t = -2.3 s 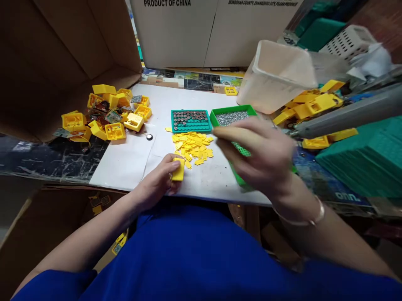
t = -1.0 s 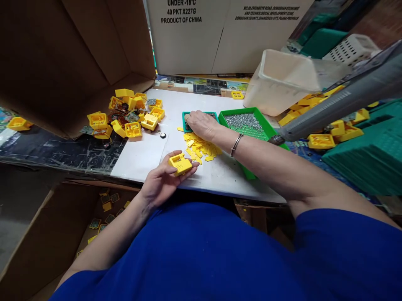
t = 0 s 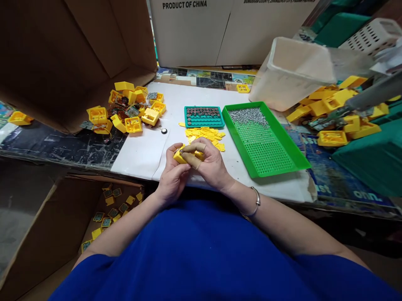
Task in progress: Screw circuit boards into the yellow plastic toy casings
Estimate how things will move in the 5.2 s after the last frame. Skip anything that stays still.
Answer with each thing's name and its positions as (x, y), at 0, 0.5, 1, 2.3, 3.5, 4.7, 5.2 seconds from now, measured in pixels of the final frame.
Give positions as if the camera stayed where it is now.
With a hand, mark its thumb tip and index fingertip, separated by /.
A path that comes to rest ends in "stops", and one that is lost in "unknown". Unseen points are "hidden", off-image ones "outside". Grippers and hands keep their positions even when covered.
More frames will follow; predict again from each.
yellow plastic toy casing: (182, 156) (186, 162) (188, 164) (178, 164) (205, 162) (218, 176) (237, 170)
silver button cell batteries: (182, 150) (189, 155) (188, 156) (184, 160) (211, 158) hidden hidden
small yellow battery cover: hidden hidden hidden (191, 137) (214, 154) hidden hidden
left hand: (194, 167)/(181, 146) (185, 157)/(183, 151) (187, 157)/(189, 153) (181, 159)/(182, 156) (210, 155)/(209, 152) (224, 178)/(224, 167) (256, 171)/(243, 165)
right hand: (182, 155)/(182, 154) (192, 155)/(188, 158) (193, 158)/(190, 160) (194, 137)/(191, 139) (216, 163)/(209, 165) unknown

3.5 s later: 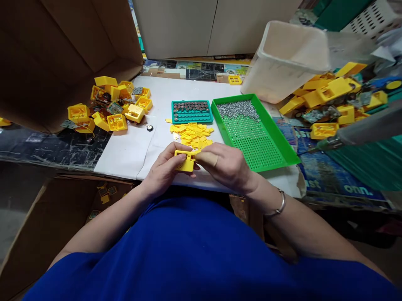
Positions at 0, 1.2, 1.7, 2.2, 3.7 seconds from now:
yellow plastic toy casing: (185, 161) (202, 175) (221, 168) (226, 158) (220, 155)
gray electric screwdriver: (371, 130) hidden hidden outside (328, 88)
small yellow battery cover: (196, 153) hidden hidden (228, 153) (221, 150)
left hand: (189, 154)/(190, 151) (207, 177)/(209, 166) (237, 170)/(228, 162) (240, 155)/(231, 158) (223, 153)/(223, 148)

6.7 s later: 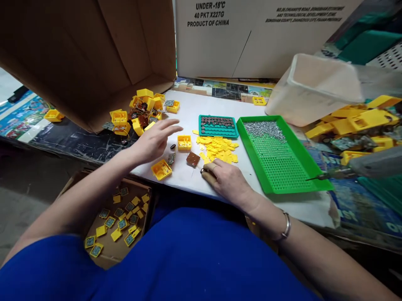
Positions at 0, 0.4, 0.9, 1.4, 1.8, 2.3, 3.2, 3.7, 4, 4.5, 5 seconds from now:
yellow plastic toy casing: (161, 171) (161, 171) (161, 171) (161, 171) (161, 171) (161, 171) (161, 171) (161, 171) (161, 171) (162, 170) (173, 163)
yellow plastic toy casing: (184, 143) (184, 138) (199, 172) (216, 169) (208, 169) (205, 175) (265, 177) outside hidden hidden hidden
circuit board with wired speaker: (194, 161) (202, 152) (222, 165) (231, 164) (230, 159) (228, 163) (282, 178) outside hidden hidden hidden
circuit board with wired speaker: (171, 157) (171, 157) (171, 157) (171, 157) (171, 157) (171, 157) (171, 157) (171, 157) (171, 157) (173, 160) (180, 149)
left hand: (166, 141)/(183, 137) (183, 147)/(194, 136) (192, 177)/(196, 169) (216, 181)/(214, 164) (214, 185)/(210, 163) (203, 190)/(208, 171) (263, 176)/(260, 175) (190, 147)/(185, 140) (158, 153)/(155, 148) (160, 180)/(165, 158) (178, 172)/(171, 162)
right hand: (203, 172)/(204, 172) (211, 165)/(209, 164) (228, 167)/(224, 171) (237, 171)/(232, 168) (251, 161)/(240, 166) (246, 159)/(228, 162) (277, 181)/(270, 174) outside (271, 174)/(266, 165) (181, 152)/(171, 152) (200, 155)/(196, 157)

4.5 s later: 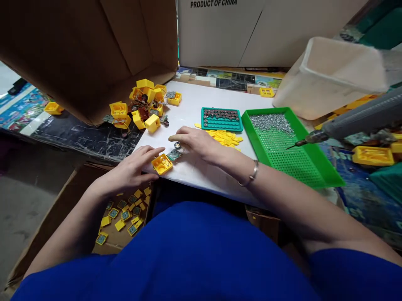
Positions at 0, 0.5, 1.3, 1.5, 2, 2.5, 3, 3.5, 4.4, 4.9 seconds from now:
yellow plastic toy casing: (162, 164) (174, 157) (198, 165) (210, 163) (215, 161) (222, 174) (221, 168) (226, 161) (225, 166) (224, 161)
circuit board with wired speaker: (174, 154) (181, 142) (210, 153) (225, 153) (232, 151) (233, 153) (241, 168) (235, 170) (224, 167) (223, 159)
left hand: (161, 174)/(166, 151) (179, 166)/(172, 155) (200, 174)/(198, 160) (214, 175)/(211, 157) (226, 169)/(214, 153) (218, 178)/(225, 164) (229, 172)/(219, 157) (230, 167)/(225, 152) (224, 168)/(232, 156) (223, 164)/(227, 153)
right hand: (182, 146)/(172, 146) (201, 149)/(198, 150) (212, 167)/(210, 163) (217, 169)/(215, 164) (224, 167)/(213, 167) (233, 171)/(227, 161) (240, 175)/(240, 168) (240, 183)/(237, 180) (227, 171)/(223, 165) (224, 165)/(218, 157)

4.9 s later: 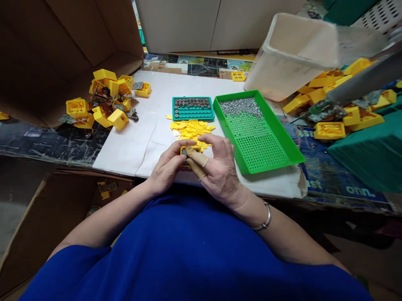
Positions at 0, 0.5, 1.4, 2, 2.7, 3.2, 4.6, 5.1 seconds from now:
yellow plastic toy casing: (188, 154) (199, 158) (217, 159) stops
circuit board with wired speaker: (186, 153) (199, 158) (217, 159) stops
gray electric screwdriver: (367, 82) (367, 82) outside outside (358, 103) (356, 103) (359, 87) (381, 67)
left hand: (188, 157)/(194, 145) (200, 157)/(204, 148) (218, 157)/(220, 151) (219, 158)/(221, 151) (216, 159)/(221, 150) (217, 159)/(222, 150) (222, 159)/(224, 153) (221, 160)/(223, 152)
right hand: (189, 158)/(184, 151) (385, 94)/(339, 71) (323, 77)/(310, 80) (349, 59)/(335, 75) (311, 102)/(272, 125) (309, 107)/(279, 127) (300, 98)/(268, 107) (296, 100)/(268, 109)

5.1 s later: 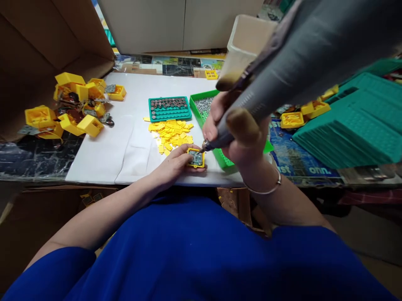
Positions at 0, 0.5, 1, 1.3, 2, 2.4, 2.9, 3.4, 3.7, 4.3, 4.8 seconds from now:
yellow plastic toy casing: (196, 158) (148, 160) (139, 155) (142, 152) (146, 152) (148, 159) (147, 153) (150, 154) (152, 155) (144, 163) (156, 161)
gray electric screwdriver: (289, 71) (278, 60) stops
silver button cell battery: hidden hidden hidden (142, 125) (149, 151) (146, 151) (144, 151) hidden hidden hidden hidden
silver button cell battery: hidden hidden hidden hidden hidden hidden (165, 118) (150, 148) (150, 151) (149, 158) (162, 155)
small yellow battery cover: hidden hidden hidden hidden hidden hidden hidden hidden hidden (178, 151) (167, 152)
left hand: (199, 158)/(200, 150) (152, 152)/(156, 151) (131, 148)/(142, 146) (148, 162)/(141, 143) (155, 158)/(149, 144) (151, 156)/(150, 148) (151, 161)/(144, 145) unknown
right hand: (233, 101)/(222, 109) (185, 120)/(181, 116) (158, 117)/(158, 124) (142, 129)/(141, 128) (150, 152)/(153, 152) (186, 103)/(184, 110) (163, 117)/(167, 122) (147, 150)/(153, 152) (145, 151)/(159, 149) (182, 151)/(184, 157) (167, 157)/(168, 150)

